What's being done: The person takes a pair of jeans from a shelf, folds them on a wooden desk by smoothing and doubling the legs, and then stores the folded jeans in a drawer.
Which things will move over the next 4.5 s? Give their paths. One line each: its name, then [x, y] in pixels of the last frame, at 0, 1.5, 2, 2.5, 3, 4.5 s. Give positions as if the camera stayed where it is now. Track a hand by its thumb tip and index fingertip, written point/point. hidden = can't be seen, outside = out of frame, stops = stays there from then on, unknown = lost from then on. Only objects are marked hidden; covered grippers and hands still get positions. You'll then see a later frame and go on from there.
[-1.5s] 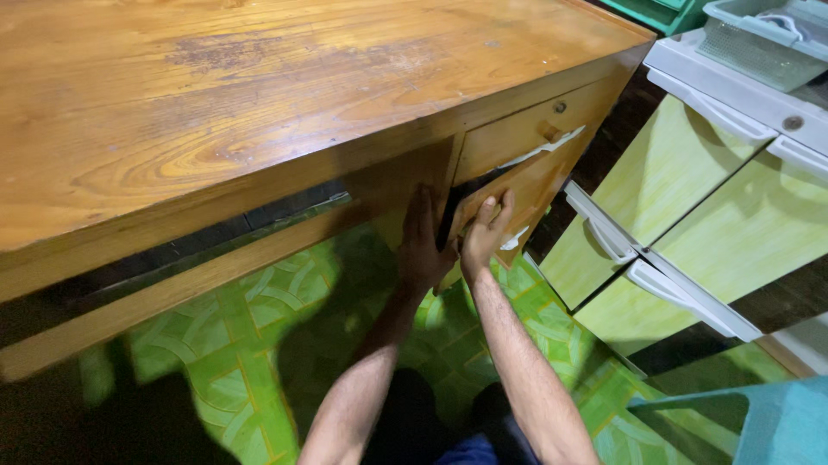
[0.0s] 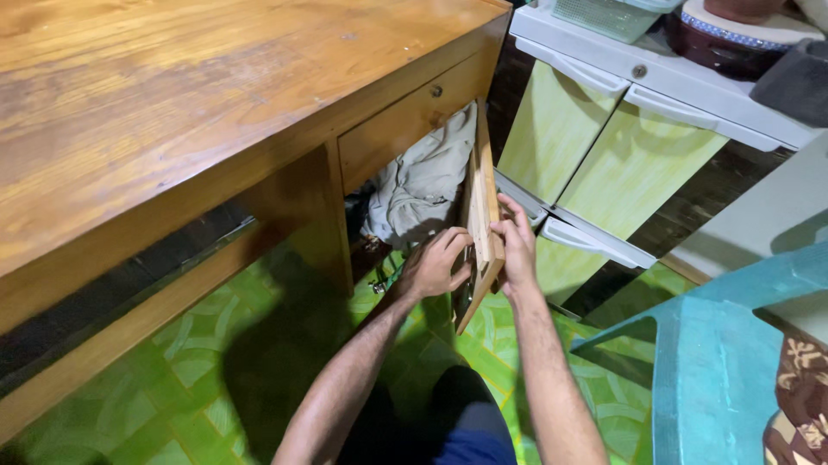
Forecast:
wooden cabinet door: [481, 220] [523, 182] [523, 182] [523, 182] [523, 182] [553, 191]
pale grey folded jeans: [420, 181] [444, 167] [442, 146] [436, 147] [445, 155] [441, 170]
left hand: [468, 264]/[471, 241] [439, 205]/[442, 195] [432, 196]/[434, 180] [435, 188]/[439, 167] [424, 178]/[425, 160] [432, 180]/[432, 162]
right hand: [497, 225]/[499, 199] [436, 217]/[443, 222] [447, 152]/[452, 139] [432, 143]/[430, 130] [448, 170]/[476, 162] [503, 146]/[509, 130]

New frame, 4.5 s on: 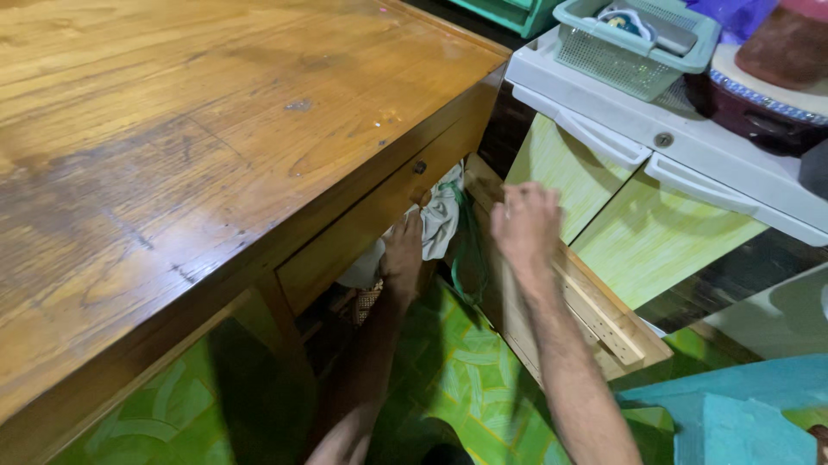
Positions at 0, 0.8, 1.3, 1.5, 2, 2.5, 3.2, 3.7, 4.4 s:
wooden cabinet door: [569, 297] [437, 280] [393, 281] [384, 289] [361, 279] [381, 274] [395, 200] [371, 188] [352, 178]
pale grey folded jeans: [424, 226] [390, 221] [361, 239] [361, 239] hidden hidden hidden hidden hidden
left hand: [414, 233]/[414, 211] [411, 254]/[422, 231] [353, 330]/[262, 280] [342, 325]/[260, 275] [306, 292]/[267, 270] [307, 288]/[267, 265] [297, 332]/[254, 311] [237, 279]/[226, 211] [229, 215]/[243, 182]
right hand: [501, 207]/[509, 188] [445, 222]/[445, 235] [388, 276]/[410, 232] [365, 287]/[404, 238] [318, 277]/[366, 234] [313, 266]/[361, 222] [329, 293]/[352, 255] [299, 298]/[330, 274] [288, 247]/[289, 260]

